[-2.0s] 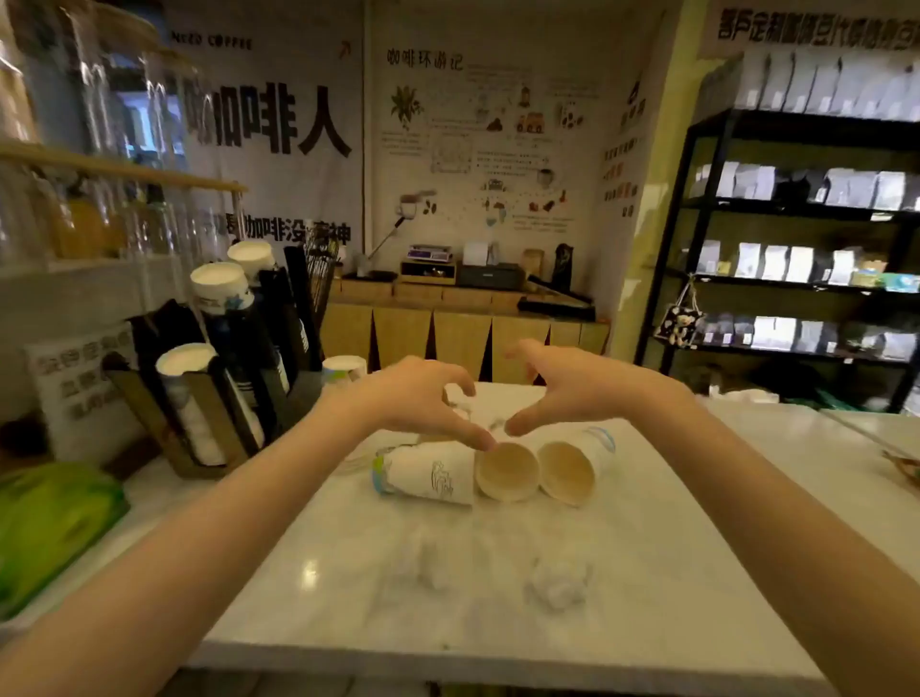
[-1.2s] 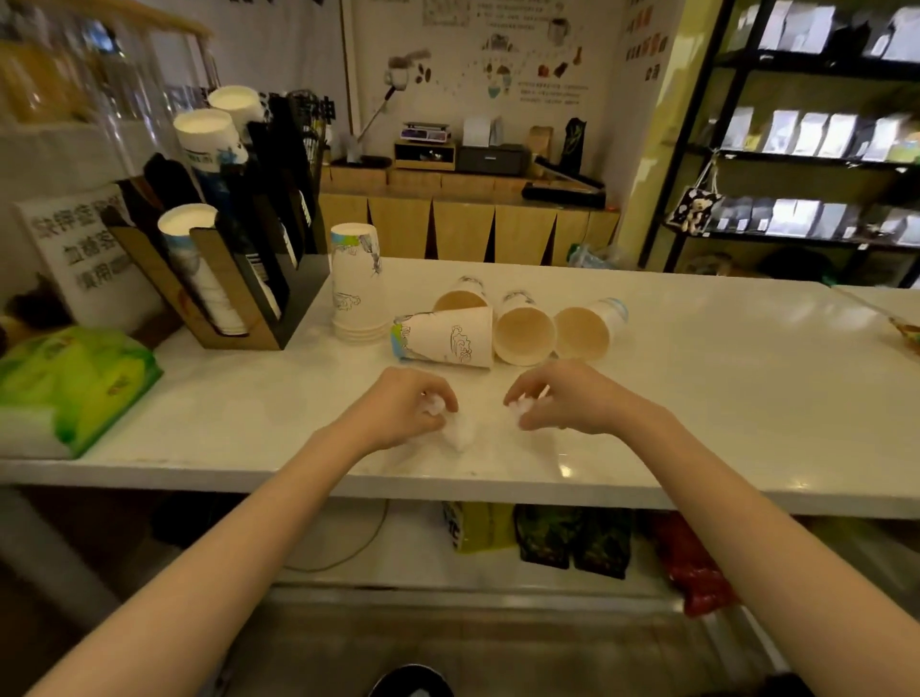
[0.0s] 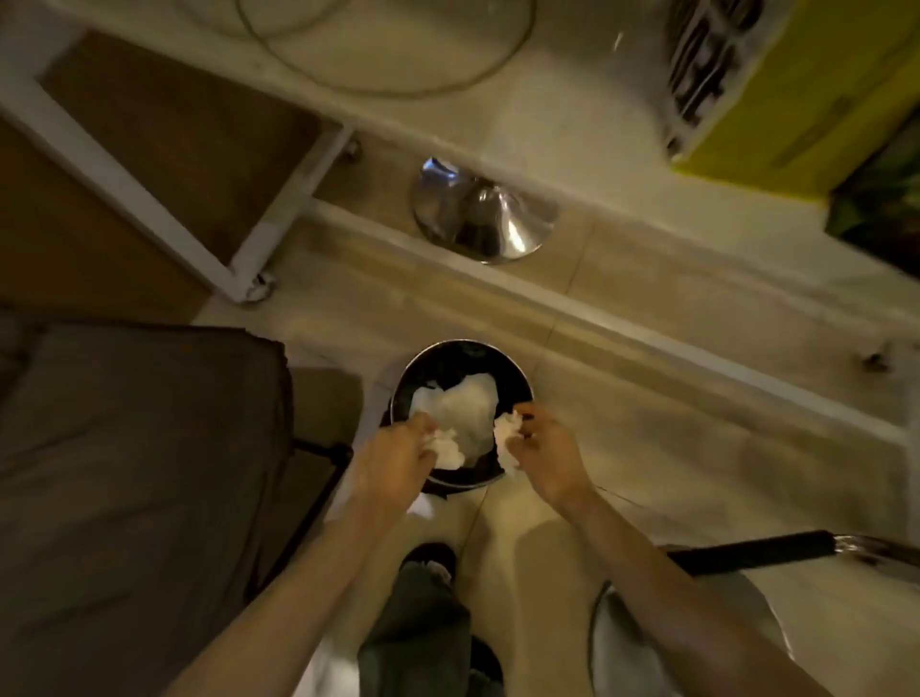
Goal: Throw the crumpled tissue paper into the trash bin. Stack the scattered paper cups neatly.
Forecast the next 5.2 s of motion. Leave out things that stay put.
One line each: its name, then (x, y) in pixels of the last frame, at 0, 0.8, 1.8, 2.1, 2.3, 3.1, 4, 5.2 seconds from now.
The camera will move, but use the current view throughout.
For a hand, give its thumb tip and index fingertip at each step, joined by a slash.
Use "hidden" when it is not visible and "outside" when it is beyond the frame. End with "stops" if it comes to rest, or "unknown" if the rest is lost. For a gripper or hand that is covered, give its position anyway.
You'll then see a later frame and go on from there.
left hand: (434, 446)/(433, 426) (446, 442)/(441, 394) unknown
right hand: (512, 440)/(512, 415) (491, 431)/(499, 378) unknown

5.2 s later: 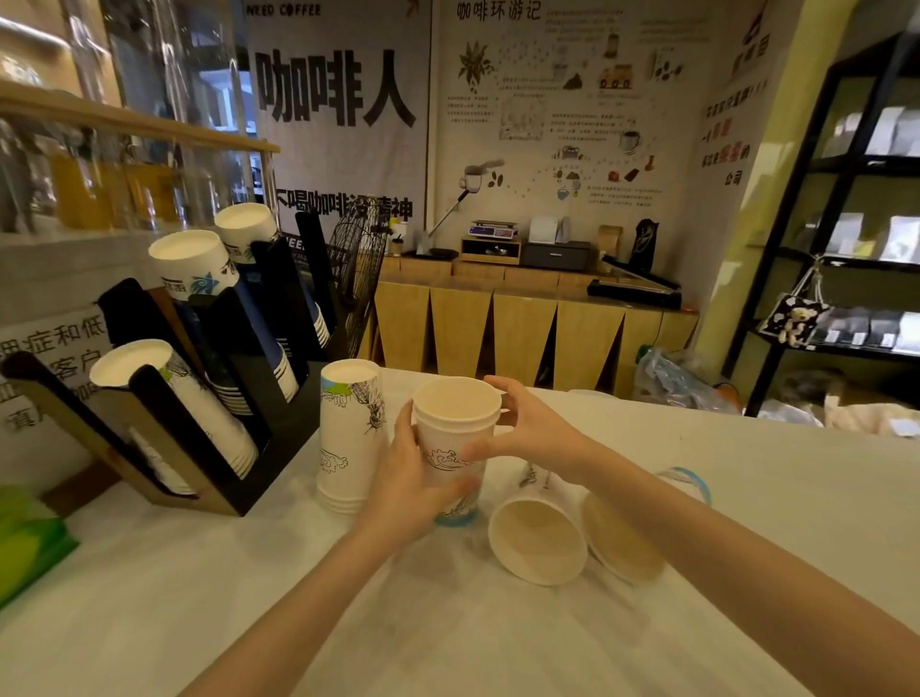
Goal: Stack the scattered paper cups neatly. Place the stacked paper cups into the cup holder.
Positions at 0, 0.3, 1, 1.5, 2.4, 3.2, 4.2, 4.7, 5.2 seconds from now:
white printed paper cup: (456, 460) (476, 461) (476, 461) (476, 461) (476, 461) (458, 463) (466, 338) (378, 286) (357, 349)
white printed paper cup: (538, 526) (538, 526) (521, 504) (529, 509) (452, 389) hidden hidden hidden hidden
white printed paper cup: (640, 529) (640, 529) (614, 507) (621, 481) (562, 250) (455, 385) hidden hidden hidden
left hand: (484, 476)/(425, 391) (464, 454)/(493, 366) (536, 594)/(540, 498) (571, 552)/(558, 446) (498, 396)/(457, 313) (482, 437)/(421, 340) (431, 364)/(411, 320) (381, 351)/(316, 305) (385, 400)/(330, 366)
right hand: (455, 450)/(477, 377) (559, 452)/(545, 376) (608, 551)/(582, 462) (615, 528)/(599, 439) (540, 253)/(593, 201) (444, 426)/(464, 355) (466, 383)/(459, 309) (418, 291)/(367, 251) (387, 346)/(333, 334)

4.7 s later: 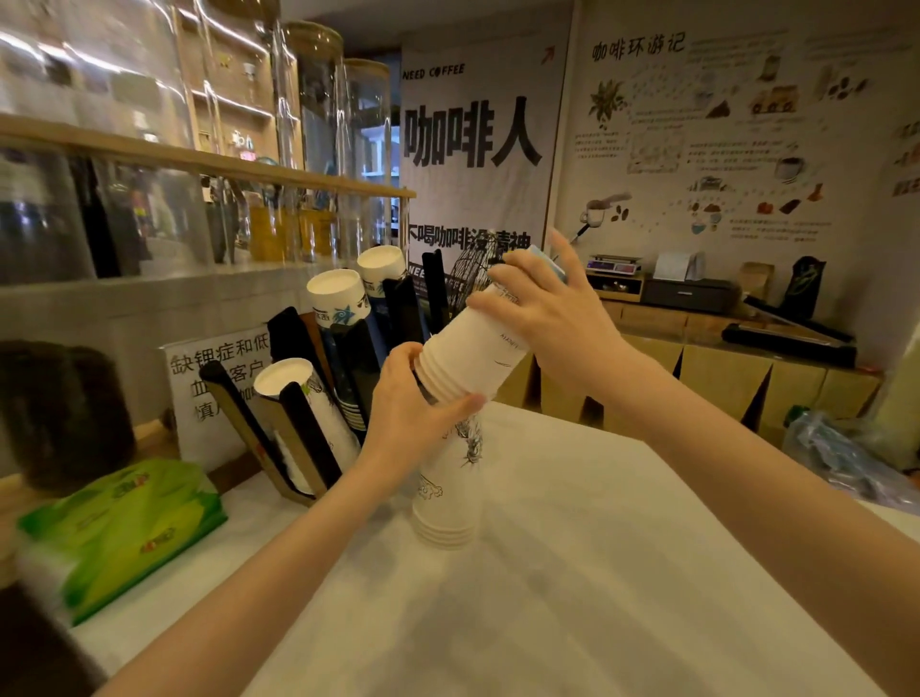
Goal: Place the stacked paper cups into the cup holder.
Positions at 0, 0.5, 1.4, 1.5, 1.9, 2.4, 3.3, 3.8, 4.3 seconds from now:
white printed paper cup: (487, 336) (462, 391) (455, 437) (456, 440) (456, 439) (415, 306) (166, 256) (197, 315) (211, 359)
short stack of printed paper cups: (450, 477) (450, 477) (450, 477) (463, 534) (463, 540) (344, 428) (82, 360) (84, 407) hidden
left hand: (484, 391)/(430, 341) (484, 439)/(436, 397) (470, 507)/(411, 446) (469, 511)/(416, 451) (486, 516)/(443, 455) (442, 397)/(402, 328) (268, 360)/(247, 300) (281, 380)/(260, 327) (281, 355)/(250, 313)
right hand: (526, 335)/(481, 295) (491, 385)/(442, 369) (470, 479)/(489, 378) (458, 507)/(477, 421) (446, 498)/(461, 454) (418, 388)/(432, 340) (234, 342)/(275, 286) (266, 365)/(301, 345) (334, 387)/(338, 403)

